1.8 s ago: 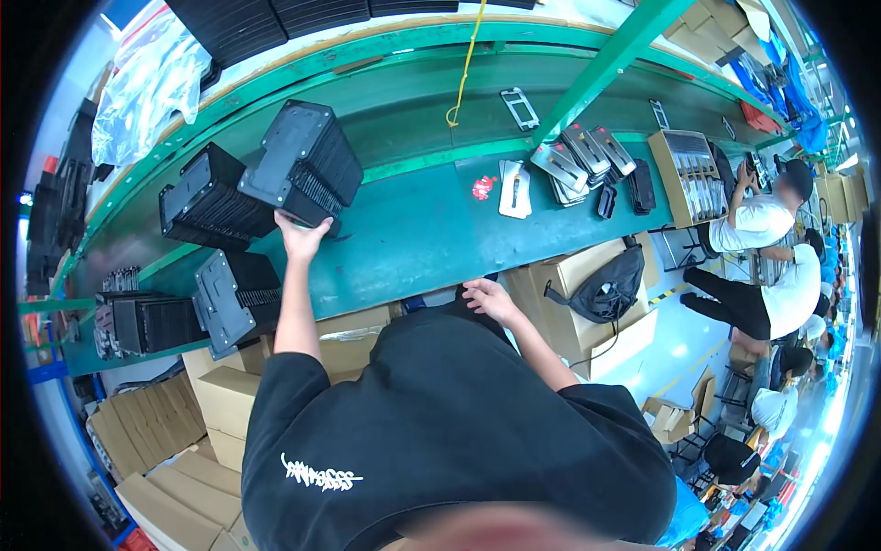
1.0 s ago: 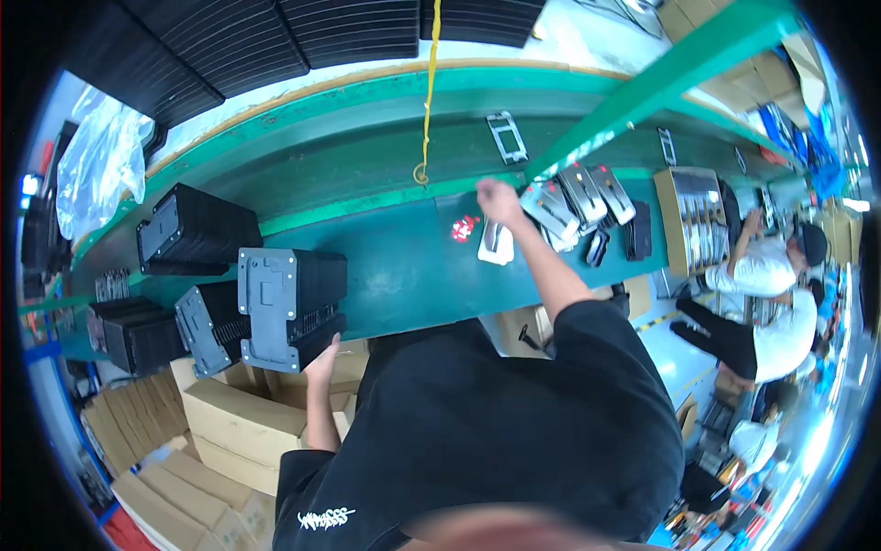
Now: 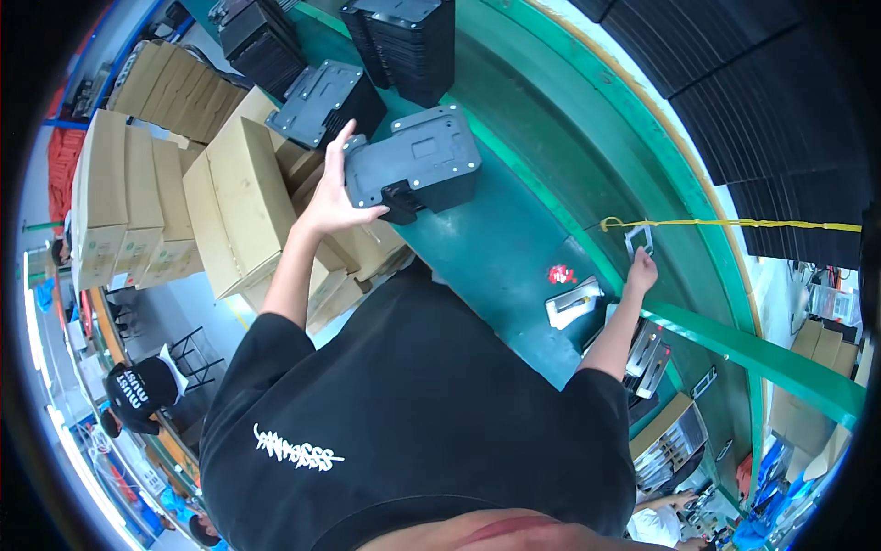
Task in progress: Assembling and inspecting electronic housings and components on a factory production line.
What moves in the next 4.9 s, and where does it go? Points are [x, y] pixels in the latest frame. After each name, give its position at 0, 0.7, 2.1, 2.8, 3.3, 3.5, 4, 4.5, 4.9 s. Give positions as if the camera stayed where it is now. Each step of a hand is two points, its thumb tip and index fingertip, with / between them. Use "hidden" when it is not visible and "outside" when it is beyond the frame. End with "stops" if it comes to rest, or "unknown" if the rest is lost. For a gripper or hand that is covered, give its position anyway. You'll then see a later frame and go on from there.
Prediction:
stack of black fixture trays: [416, 165] [410, 165] [421, 171] [422, 184] [429, 191] [439, 202] [454, 197] [454, 197] [447, 194]
white phone frame: [639, 242] [516, 260] [516, 260] [516, 260] [516, 260] [516, 260] [520, 264] [451, 184] [441, 188]
left hand: [381, 206]/[349, 119] [376, 206]/[372, 143] [390, 137]/[387, 126] [401, 169]/[399, 139] [393, 208]/[398, 199] [396, 202]/[399, 186] [394, 172]/[403, 165] [386, 165]/[398, 152] [424, 186]/[409, 149]
right hand: [633, 248]/[634, 253] [435, 243]/[450, 231] [373, 228]/[406, 216] [388, 242]/[415, 229] [490, 186]/[492, 174] [497, 228]/[495, 209] [534, 269]/[540, 271] [482, 194]/[495, 195] [464, 195]/[475, 196]

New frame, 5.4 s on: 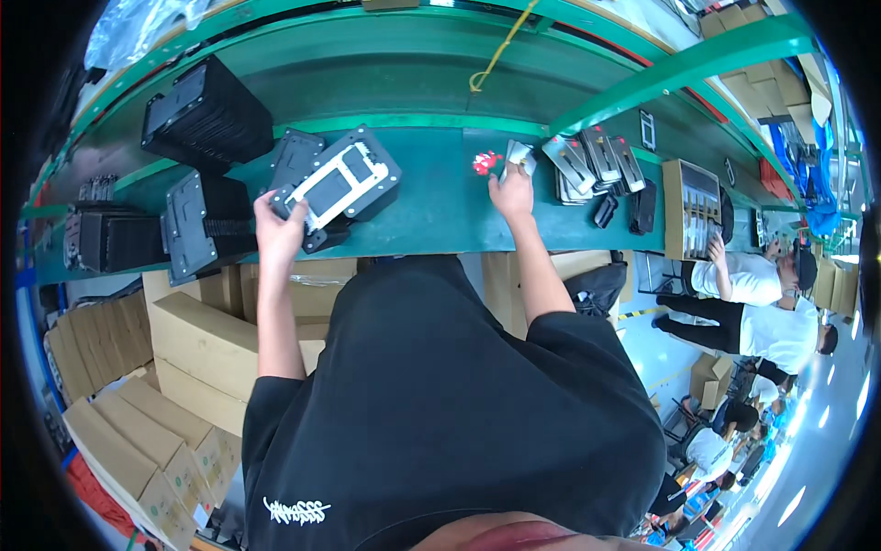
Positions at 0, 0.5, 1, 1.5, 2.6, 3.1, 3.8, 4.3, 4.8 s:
stack of black fixture trays: [337, 190] [347, 194] [347, 194] [347, 194] [347, 194] [347, 194] [354, 183] stops
phone screen with silver back: [519, 161] [510, 174] [521, 190] [355, 210] [350, 155] [345, 162] [355, 173] stops
left hand: [302, 199]/[279, 189] [238, 256]/[246, 251] [296, 219]/[311, 207] [332, 210]/[381, 192] [349, 184]/[322, 135] [343, 187]/[315, 140] [351, 200]/[323, 153] stops
right hand: [492, 174]/[502, 161] [502, 201]/[519, 171] [518, 202]/[523, 191] [378, 217]/[373, 177] [399, 127]/[383, 118] [395, 129]/[379, 122] [386, 157]/[387, 143] stops

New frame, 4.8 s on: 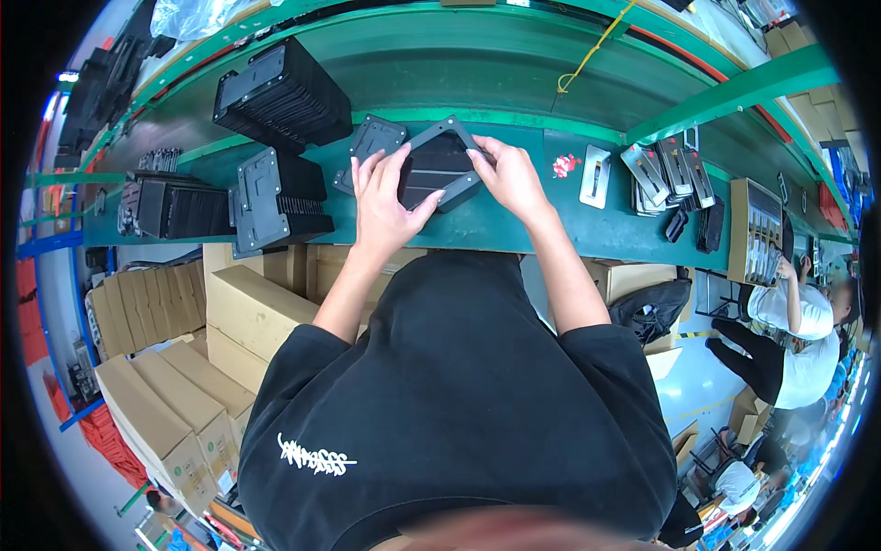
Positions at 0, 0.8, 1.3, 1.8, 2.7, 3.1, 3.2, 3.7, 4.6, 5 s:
stack of black fixture trays: [438, 172] [435, 172] [432, 175] [435, 175] [444, 174] [442, 180] [440, 180] [404, 136] [387, 127] [387, 127]
black fixture tray: [372, 143] [372, 143] [372, 143] [372, 143] [373, 177] [367, 217] [366, 221] [370, 240] [492, 177] [484, 177]
phone screen with silver back: [435, 165] [427, 170] [424, 173] [428, 172] [443, 171] [440, 176] [438, 176] [398, 128] [377, 118] [377, 118]
yellow elastic cord: [595, 47] [595, 47] [623, 50] [607, 80] outside stops
left hand: [434, 196]/[407, 146] [399, 222]/[381, 173] [415, 234]/[386, 166] [415, 225]/[388, 164] [389, 225]/[357, 183] [391, 257]/[352, 222] [391, 261]/[351, 226] [385, 289]/[355, 248] [464, 221]/[479, 172] [425, 241]/[413, 206]
right hand: [473, 154]/[475, 137] [498, 135]/[494, 125] [510, 164]/[503, 171] [469, 221]/[455, 219] [473, 228]/[494, 200] [495, 182]/[442, 199] [497, 180]/[438, 197] [464, 128]/[418, 162] [553, 227]/[543, 221] [534, 224]/[526, 233]

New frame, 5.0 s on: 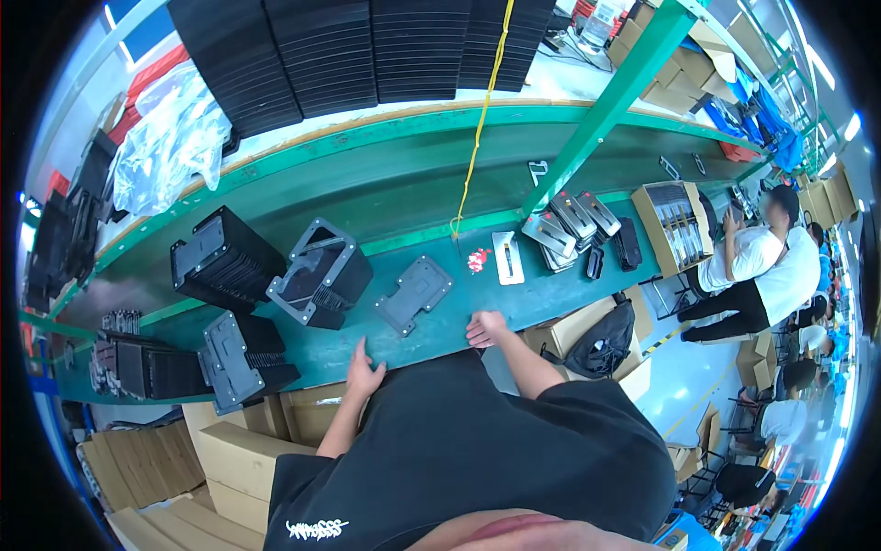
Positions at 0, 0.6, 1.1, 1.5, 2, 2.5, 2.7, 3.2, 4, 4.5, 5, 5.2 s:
yellow elastic cord: [483, 117] [483, 117] [483, 117] [483, 117] [499, 174] [498, 202] [511, 204] [505, 175] [532, 144] [501, 155] [525, 86] [525, 86]
left hand: [382, 364]/[361, 336] [363, 350]/[362, 353] [351, 342]/[358, 353] [357, 340]/[359, 347] [415, 333]/[392, 287] [418, 332]/[393, 289] [417, 333]/[391, 289] [418, 334]/[393, 291] [309, 322]/[278, 276] [318, 309]/[282, 267] [332, 321]/[290, 282] [334, 322]/[294, 281]
right hand: [471, 317]/[467, 327] [476, 298]/[470, 328] [473, 298]/[468, 327] [473, 294]/[472, 292] [441, 261]/[437, 271] [444, 299]/[433, 304] [452, 306]/[442, 312] [443, 303]/[433, 308] [464, 283]/[459, 296] [457, 283]/[450, 282] [481, 240]/[478, 223] [491, 218]/[486, 209]

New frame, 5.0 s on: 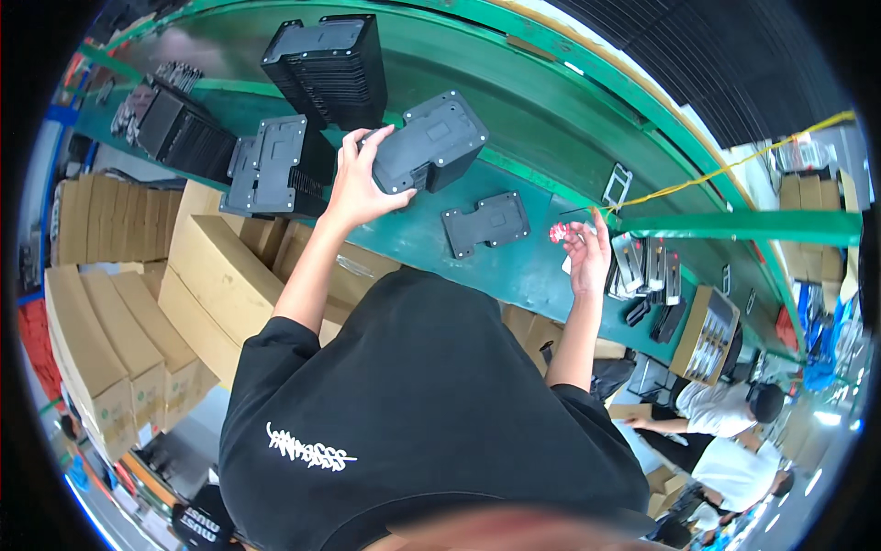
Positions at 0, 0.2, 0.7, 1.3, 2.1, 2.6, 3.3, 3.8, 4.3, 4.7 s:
black fixture tray: [428, 142] [428, 143] [421, 145] [425, 145] [426, 143] [401, 158] [418, 151] [418, 151] [416, 143] [418, 142]
white phone frame: [618, 187] [618, 187] [605, 186] [606, 188] [487, 154] [401, 119] [428, 115] [424, 142] [415, 142] [422, 143]
left hand: [406, 195]/[393, 131] [407, 196]/[397, 133] [397, 201]/[382, 134] [401, 199]/[382, 125] [414, 193]/[364, 114] [421, 195]/[350, 122] [420, 198]/[340, 138] [413, 198]/[350, 119] [397, 195]/[384, 153] [367, 205]/[358, 190]
right hand: [585, 225]/[590, 208] [602, 213]/[601, 201] [608, 182]/[610, 178] [611, 178]/[616, 172] [490, 159]/[502, 156] [421, 126]/[444, 120] [451, 114]/[469, 107] [443, 139]/[451, 137] [506, 232]/[501, 227] [560, 261]/[588, 252]

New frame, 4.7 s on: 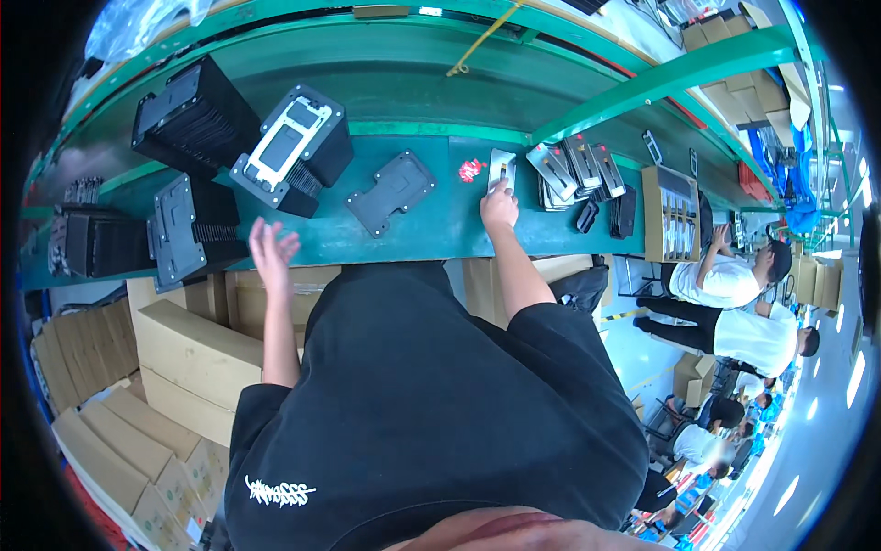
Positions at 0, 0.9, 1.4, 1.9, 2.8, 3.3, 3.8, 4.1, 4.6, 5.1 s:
stack of black fixture trays: [303, 164] [303, 164] [303, 164] [309, 158] [324, 161] stops
black fixture tray: [288, 145] [288, 145] [288, 145] [297, 152] [333, 161] stops
phone screen with silver back: [501, 174] [367, 191] [293, 181] [194, 179] [306, 136] [315, 123] [322, 125] [315, 138] [309, 140] [298, 143]
left hand: [272, 226]/[262, 216] [377, 213]/[374, 179] [271, 183]/[327, 174] [184, 195]/[223, 167] [308, 160]/[287, 109] [315, 143]/[292, 99] [320, 153]/[296, 107] [315, 166]/[292, 122] [315, 168]/[286, 141] [280, 172]/[261, 133]
right hand: [488, 198]/[512, 178] [386, 182]/[385, 164] [363, 179]/[343, 182] [342, 80]/[317, 89] [371, 95]/[352, 97] [372, 91]/[353, 97] [362, 104]/[354, 101] [350, 129]/[352, 104] stops

